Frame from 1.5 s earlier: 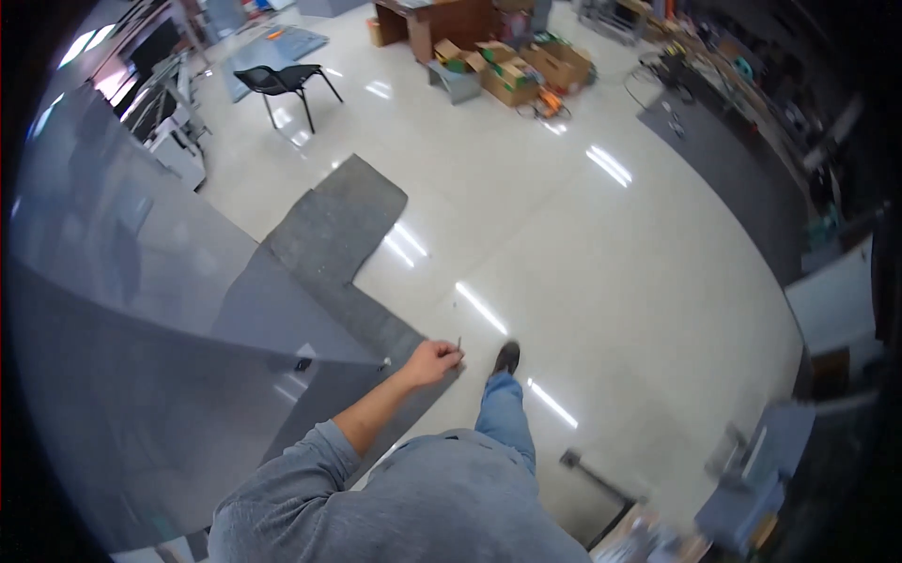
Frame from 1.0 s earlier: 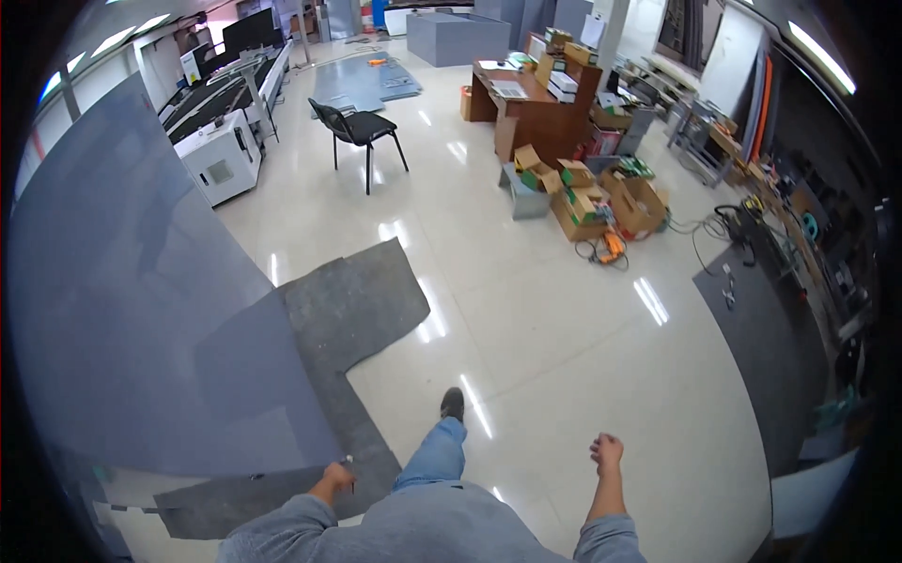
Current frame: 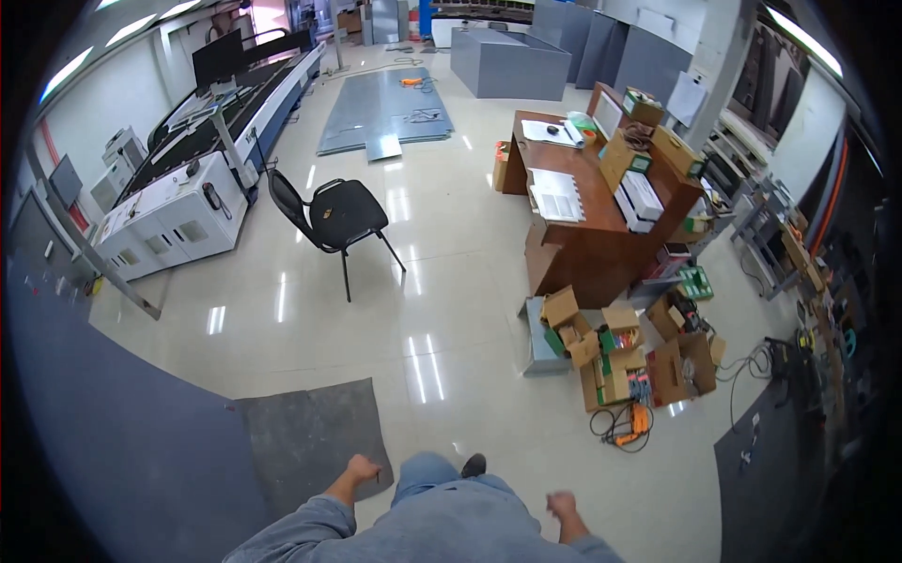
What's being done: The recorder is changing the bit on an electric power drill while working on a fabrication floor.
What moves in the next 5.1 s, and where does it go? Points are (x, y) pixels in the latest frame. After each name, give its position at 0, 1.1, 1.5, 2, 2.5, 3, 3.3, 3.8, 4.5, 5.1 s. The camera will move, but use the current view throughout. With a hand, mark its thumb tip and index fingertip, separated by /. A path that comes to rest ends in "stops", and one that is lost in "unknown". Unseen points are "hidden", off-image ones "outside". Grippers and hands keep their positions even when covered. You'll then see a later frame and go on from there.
longer twist drill bit: hidden (374, 244) (365, 176) (360, 123) (360, 121) (340, 100) (346, 79) (352, 68) (359, 56) hidden
left hand: (379, 470)/(372, 473) (374, 240)/(373, 245) (375, 223)/(374, 228) (361, 122)/(358, 125) (360, 119)/(359, 122) (339, 99)/(338, 100) (346, 78)/(345, 80) (350, 73)/(348, 75) (359, 56)/(358, 57) (379, 49)/(374, 51)
right hand: (542, 497)/(544, 505) (499, 224)/(504, 230) (440, 126)/(443, 131) (452, 146)/(453, 149) (417, 83)/(419, 86) (405, 86)/(407, 89) (401, 84)/(403, 86) (394, 63)/(398, 66) (387, 55)/(390, 56) (397, 53)/(401, 56)

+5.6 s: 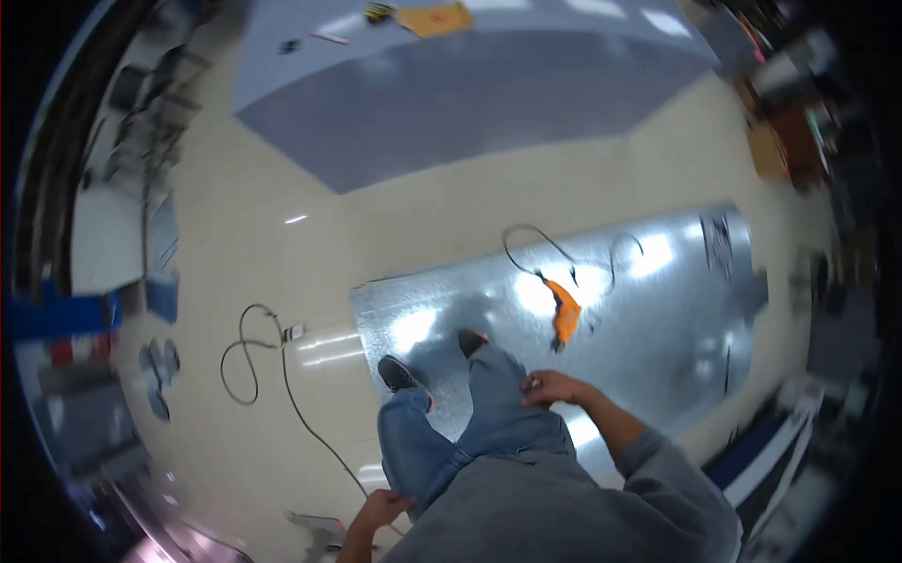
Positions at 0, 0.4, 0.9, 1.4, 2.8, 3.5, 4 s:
black drill cord plug: (574, 273) (574, 273) hidden hidden (440, 253) stops
longer twist drill bit: hidden hidden (372, 263) (331, 275) (359, 256) stops
left hand: (408, 498)/(398, 505) (324, 338)/(311, 344) (380, 270)/(366, 273) (340, 282)/(326, 285) (369, 265)/(359, 265) stops
right hand: (525, 398)/(525, 389) (533, 344)/(541, 339) (574, 279)/(587, 276) (576, 272)/(579, 271) (447, 251)/(453, 244) stops

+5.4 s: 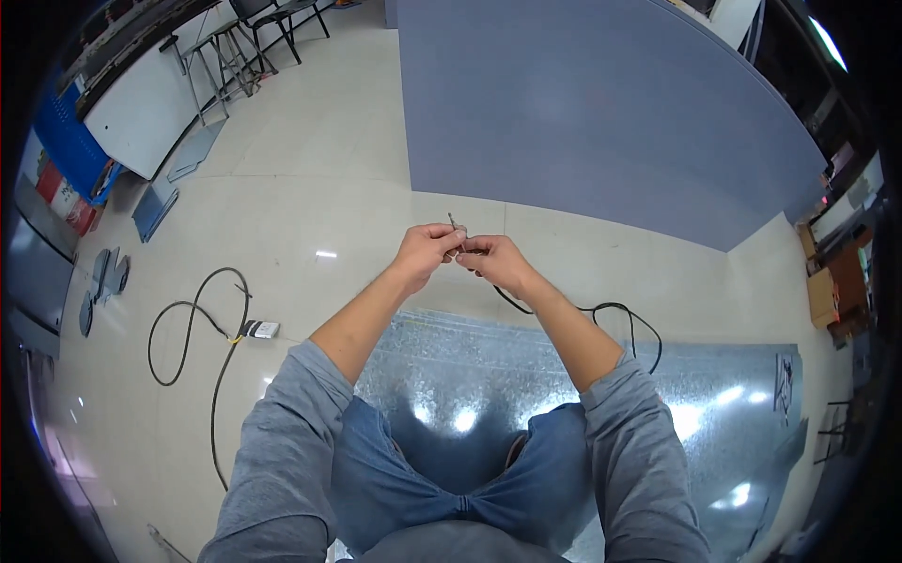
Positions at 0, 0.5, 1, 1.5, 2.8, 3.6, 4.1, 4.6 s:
orange electric drill: hidden hidden hidden hidden (622, 421) (599, 382) stops
black drill cord plug: (465, 251) (465, 224) (365, 163) (179, 267) (169, 361) (255, 326) (254, 339) (265, 328)
longer twist drill bit: (454, 225) (475, 215) (466, 227) (436, 299) hidden hidden hidden hidden
left hand: (461, 231)/(463, 238) (462, 228)/(465, 243) (369, 159)/(389, 164) (174, 270)/(181, 271) (174, 368)/(169, 367) (250, 324)/(243, 327) (251, 347)/(247, 346) (267, 349)/(268, 346)
right hand: (463, 253)/(459, 251) (473, 233)/(464, 241) (477, 244)/(472, 253) (454, 303)/(456, 316) (625, 438)/(643, 427) (630, 431)/(653, 411) (630, 433)/(652, 414) (645, 436)/(654, 427)

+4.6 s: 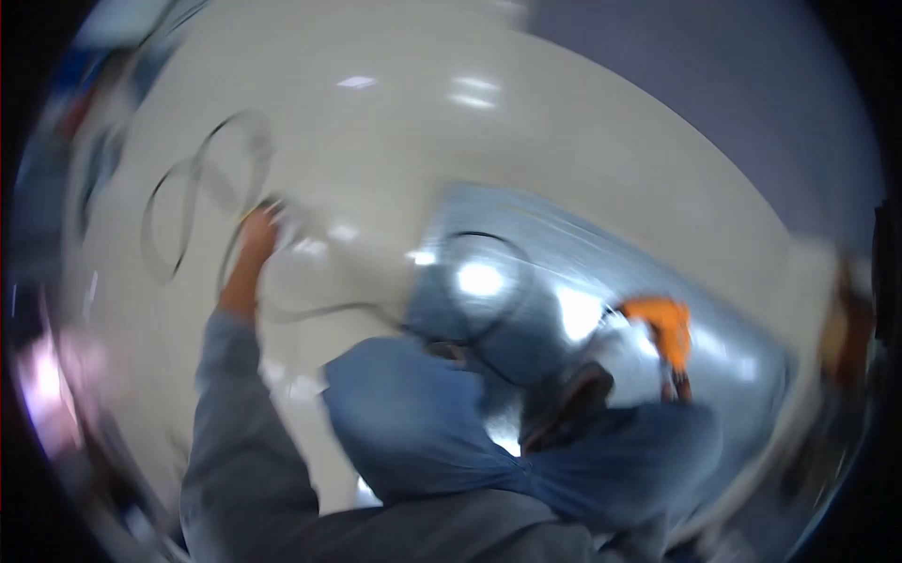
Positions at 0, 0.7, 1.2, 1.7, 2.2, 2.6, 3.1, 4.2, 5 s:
orange electric drill: (667, 327) (667, 327) (654, 331) (664, 355) (658, 333) (672, 300) (667, 314) (682, 321) (678, 326)
black drill cord plug: (272, 208) (263, 256) stops
short thin drill bit: hidden (641, 376) (646, 378) (667, 332) (691, 261) (719, 196) (678, 183) (714, 237) (709, 245)
black chuck key: (673, 413) (673, 413) (673, 413) (673, 413) (673, 413) (659, 410) (685, 389) (741, 317) (733, 317)
white extension socket: (282, 222) (263, 252) stops
left hand: (274, 234)/(275, 230) (334, 200)/(333, 171) (490, 198)/(490, 168) (658, 289)/(630, 285) (656, 338)/(646, 315) (679, 302)/(668, 271) (661, 313)/(659, 287) (668, 343)/(674, 292) (663, 342)/(670, 295)
right hand: (663, 382)/(672, 376) (613, 410)/(617, 407) (639, 345)/(664, 330) (648, 351)/(668, 329) (670, 371)/(689, 364) (653, 411)/(655, 410) (683, 388)/(684, 385) (741, 299)/(734, 293) (732, 298)/(724, 296)

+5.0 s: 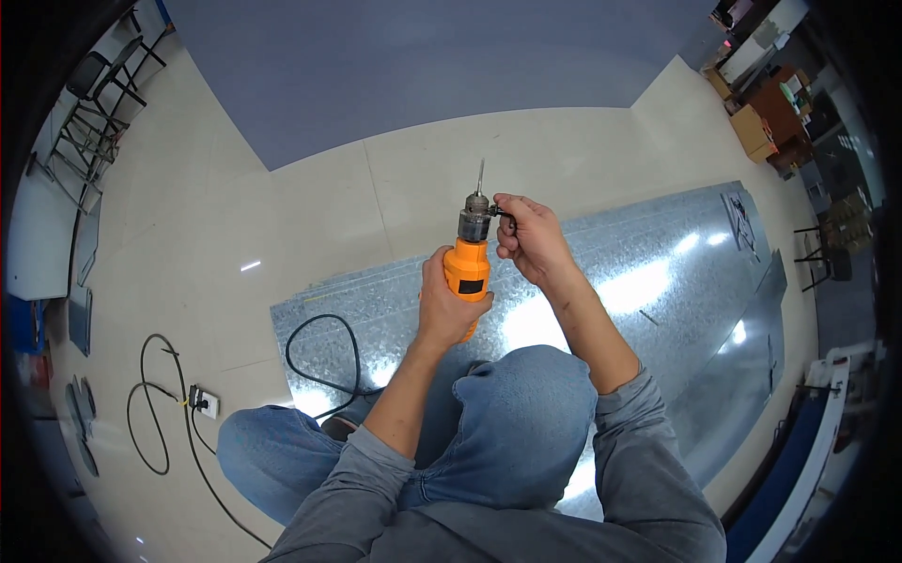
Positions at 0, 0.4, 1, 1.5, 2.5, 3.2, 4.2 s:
orange electric drill: (468, 272) (470, 282) (470, 287) (466, 287) (467, 282) (461, 292) (424, 277)
short thin drill bit: (481, 175) (509, 205) (496, 204) (479, 201) (503, 196) (497, 219) (537, 328)
black chuck key: (505, 215) (512, 237) (504, 237) (496, 231) (517, 237) (539, 251) (542, 338)
left hand: (487, 294)/(452, 251) (476, 300)/(451, 261) (481, 311)/(457, 267) (477, 311)/(451, 270) (473, 307)/(452, 260) (465, 320)/(452, 271) (443, 304)/(428, 264)
right hand: (502, 199)/(496, 205) (510, 226)/(517, 249) (502, 219)/(506, 244) (497, 217)/(492, 243) (536, 228)/(515, 235) (528, 258)/(525, 263) (571, 359)/(581, 364)

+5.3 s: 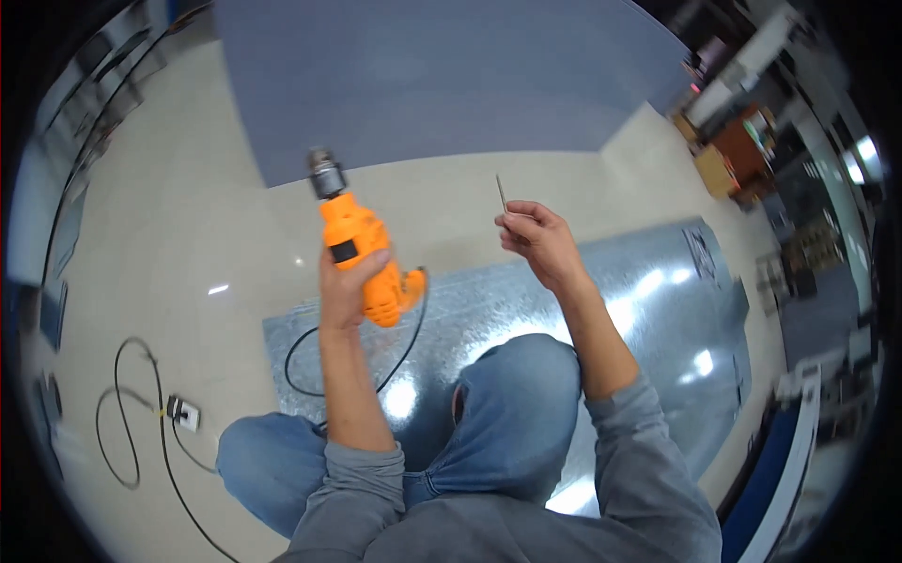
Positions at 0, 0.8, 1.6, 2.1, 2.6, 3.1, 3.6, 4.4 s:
orange electric drill: (361, 253) (374, 259) (368, 287) (428, 310) (441, 320) (440, 323) (436, 330) (429, 349)
longer twist drill bit: (502, 196) (410, 223) (387, 124) (391, 171) (397, 195) (391, 221) (380, 242) (388, 263)
left hand: (384, 254)/(371, 223) (312, 238)/(332, 195) (394, 248)/(374, 230) (445, 260)/(432, 252) (442, 252)/(443, 263) (428, 256)/(433, 270) (416, 263)/(417, 281) (422, 291)/(418, 300)
right hand: (507, 221)/(504, 214) (434, 272)/(423, 238) (414, 146)/(400, 139) (400, 187)/(395, 187) (403, 209)/(404, 216) (428, 236)/(430, 230) (470, 376)/(460, 339) (460, 387)/(455, 357)

